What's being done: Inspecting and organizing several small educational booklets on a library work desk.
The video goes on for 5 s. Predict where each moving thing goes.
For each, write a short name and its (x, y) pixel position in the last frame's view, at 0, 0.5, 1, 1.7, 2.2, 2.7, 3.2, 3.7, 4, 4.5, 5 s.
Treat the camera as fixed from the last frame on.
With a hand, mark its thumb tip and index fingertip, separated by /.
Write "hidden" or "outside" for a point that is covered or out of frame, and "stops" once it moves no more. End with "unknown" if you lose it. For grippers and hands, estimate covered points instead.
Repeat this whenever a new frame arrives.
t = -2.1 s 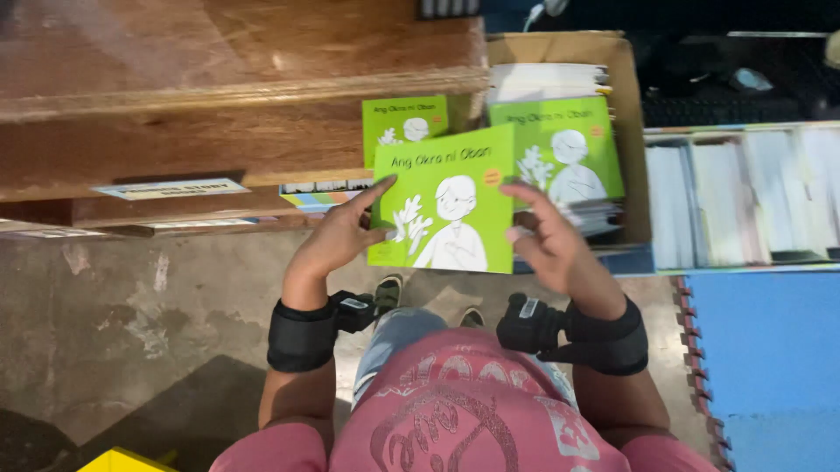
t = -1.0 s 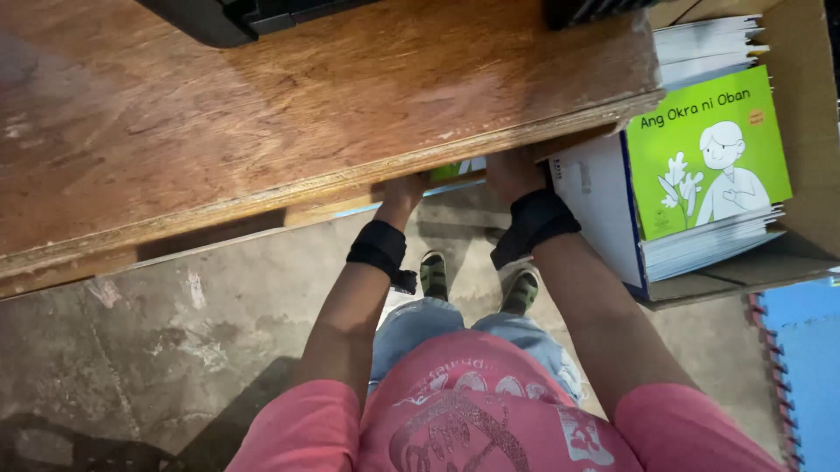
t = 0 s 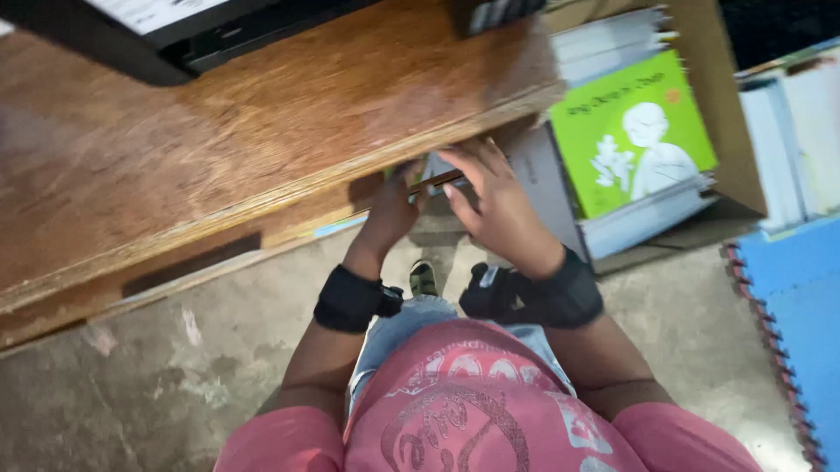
green Ang Okra ni Oban booklet: (633, 135) (592, 132) (684, 197) (660, 222) (668, 224) (668, 205) (671, 225) (685, 229) (690, 214) (680, 222) (652, 209)
left hand: (423, 187)/(414, 158) (569, 207)/(579, 166) (588, 235)/(628, 205) (647, 279)/(656, 245) (586, 249)/(602, 231) (645, 277)/(650, 257) (578, 255)/(593, 218) (582, 269)/(635, 237) (671, 295)/(688, 252) (664, 296)/(680, 238) (566, 256)/(583, 211)
right hand: (449, 193)/(444, 154) (688, 199)/(696, 168) (793, 188)/(752, 145) (614, 300)/(672, 193) (708, 255)/(692, 203) (634, 296)/(668, 217) (723, 254)/(707, 206) (708, 269)/(733, 202) (628, 285)/(687, 206) (617, 304)/(682, 210) (688, 243)/(716, 193)

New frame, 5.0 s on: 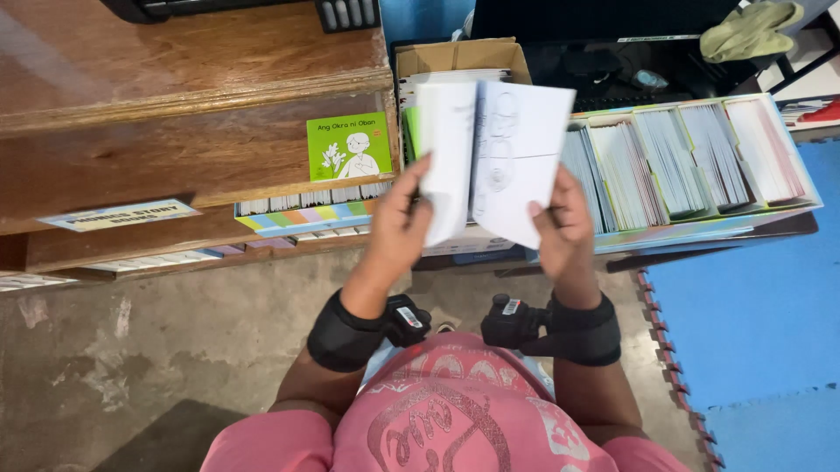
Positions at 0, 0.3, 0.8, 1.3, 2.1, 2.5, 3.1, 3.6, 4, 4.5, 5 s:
green Ang Okra ni Oban booklet: (488, 164) (487, 138) (494, 159) (496, 168) (492, 161) (387, 171) (346, 186) (386, 201) (395, 200) (375, 174) (343, 149)
green Ang Okra ni Oban booklet: (412, 132) (412, 132) (412, 132) (412, 132) (412, 132) (412, 132) (412, 132) (412, 132) (412, 132) (412, 132) (448, 105)
left hand: (429, 205)/(433, 159) (363, 181)/(367, 132) (459, 215)/(474, 174) (452, 208)/(462, 169) (424, 206)/(430, 163) (332, 214)/(305, 167) (307, 219)/(298, 203) (346, 204)/(345, 195) (358, 205)/(353, 191) (356, 198)/(346, 174) (461, 187)/(465, 149)
right hand: (530, 203)/(543, 161) (597, 195)/(618, 159) (481, 242)/(500, 177) (523, 214)/(531, 172) (529, 195)/(519, 162) (437, 185)/(435, 157) (376, 200)/(365, 159) (393, 198)/(396, 188) (406, 198)/(404, 189) (360, 170)/(362, 143) (476, 123)/(491, 84)

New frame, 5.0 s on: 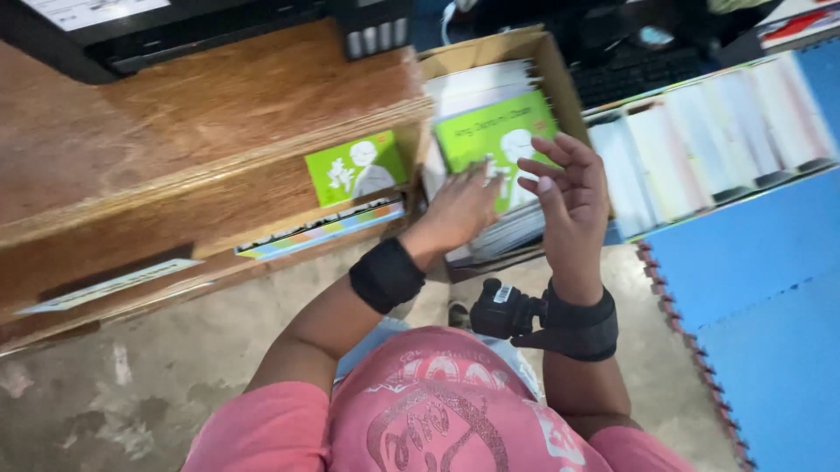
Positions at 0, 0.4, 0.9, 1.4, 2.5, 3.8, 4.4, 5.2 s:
green Ang Okra ni Oban booklet: (499, 148) (525, 156) (568, 243) (391, 276) (294, 256) (349, 246) (337, 242) (339, 246)
left hand: (498, 215)/(500, 174) (485, 196)/(491, 169) (496, 288)/(511, 226) (427, 305)/(396, 242) (344, 301)/(323, 248) (311, 272)/(312, 224) (370, 294)/(353, 227) (358, 287)/(344, 227)
right hand: (542, 179)/(560, 138) (610, 183)/(627, 154) (587, 252)/(568, 171) (425, 320)/(413, 221) (355, 308)/(367, 230) (448, 267)/(458, 213) (382, 309)/(403, 213) (391, 285)/(407, 210)

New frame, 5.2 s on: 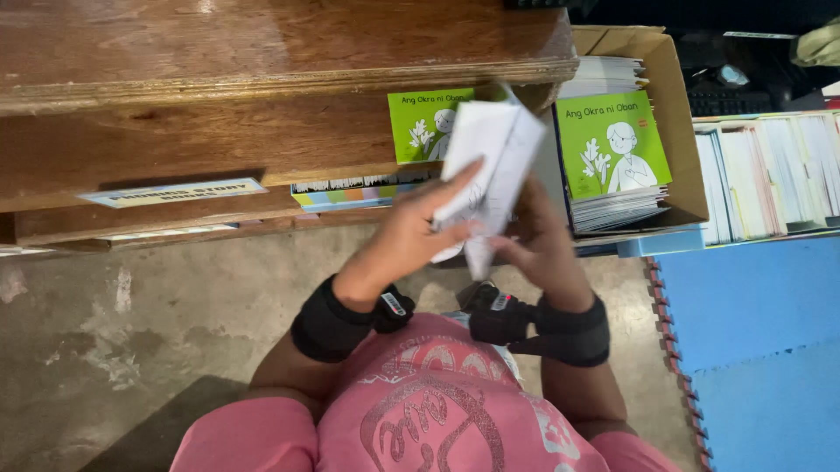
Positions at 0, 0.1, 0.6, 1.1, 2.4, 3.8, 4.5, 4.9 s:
green Ang Okra ni Oban booklet: (490, 174) (483, 168) (494, 154) (497, 184) (458, 159) (429, 116) stops
green Ang Okra ni Oban booklet: (613, 144) (613, 144) (613, 144) (613, 144) (613, 144) (587, 120) (640, 119) (535, 82)
left hand: (473, 229)/(479, 164) (484, 229)/(484, 160) (361, 163)/(355, 92) (451, 198)/(449, 137) (427, 183)/(425, 157) (551, 186)/(564, 143) (542, 179)/(573, 163) (535, 203)/(534, 113)
right hand: (494, 236)/(524, 166) (470, 243)/(508, 159) (615, 207)/(640, 157) (560, 203)/(578, 151) (475, 173)/(466, 145) (671, 152)/(694, 113) (730, 155)/(720, 117) (539, 191)/(541, 131)

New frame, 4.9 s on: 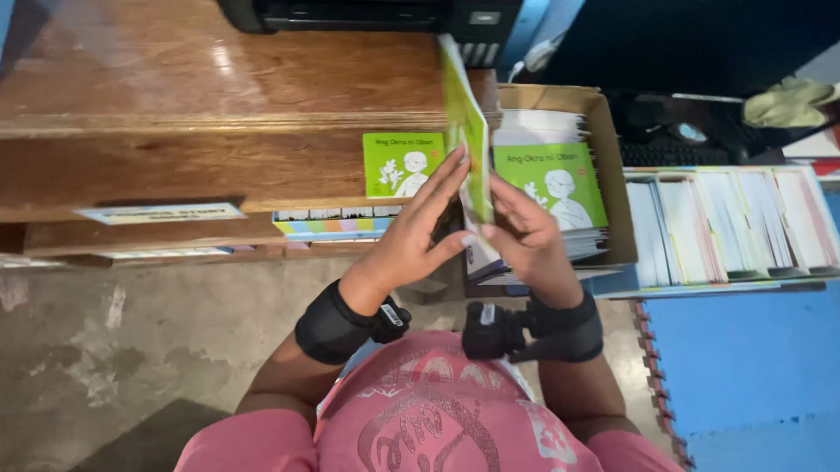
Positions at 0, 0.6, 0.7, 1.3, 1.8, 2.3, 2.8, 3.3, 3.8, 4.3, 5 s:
green Ang Okra ni Oban booklet: (469, 138) (440, 160) (443, 161) (436, 146) (450, 163) (443, 162) (451, 156) (441, 167) (440, 163) (441, 169) (455, 159)
left hand: (473, 237)/(467, 162) (438, 230)/(435, 175) (438, 229)/(437, 177) (316, 174)/(304, 117) (428, 221)/(427, 171) (434, 228)/(425, 169) (332, 187)/(347, 142) (372, 200)/(387, 164) (437, 240)/(431, 179) (432, 233)/(428, 176) (342, 194)/(365, 146)
right hand: (487, 229)/(486, 178) (428, 255)/(451, 160) (428, 253)/(451, 161) (538, 191)/(535, 164) (443, 236)/(465, 170) (426, 250)/(459, 163) (550, 202)/(553, 167) (510, 222)/(512, 184) (424, 247)/(450, 167) (430, 246)/(459, 168) (573, 200)/(573, 169)

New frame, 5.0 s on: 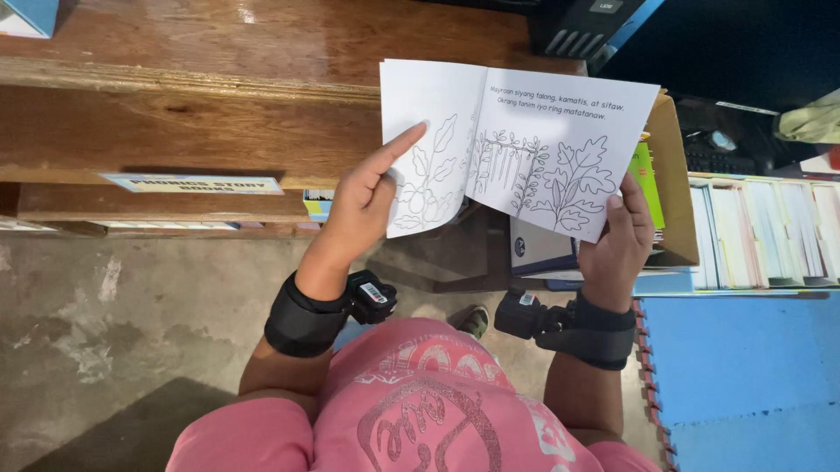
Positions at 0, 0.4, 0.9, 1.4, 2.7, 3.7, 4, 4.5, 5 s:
green Ang Okra ni Oban booklet: (496, 148) (485, 162) (480, 168) (483, 145) (474, 146) (439, 162) (448, 170) (443, 176) (433, 175)
left hand: (387, 179)/(420, 129) (430, 201)/(446, 154) (476, 230)/(479, 169) (357, 164)/(349, 87) (343, 150)/(332, 84) (401, 169)/(391, 148) (408, 162)/(402, 147) (406, 153)/(402, 142) (416, 139)/(413, 126)
right hand: (615, 199)/(616, 167) (531, 219)/(558, 162) (466, 242)/(506, 152) (620, 207)/(614, 177) (616, 201)/(630, 159) (468, 187)/(469, 169) (460, 186)/(463, 162) (456, 192)/(462, 167) (436, 196)/(440, 176)

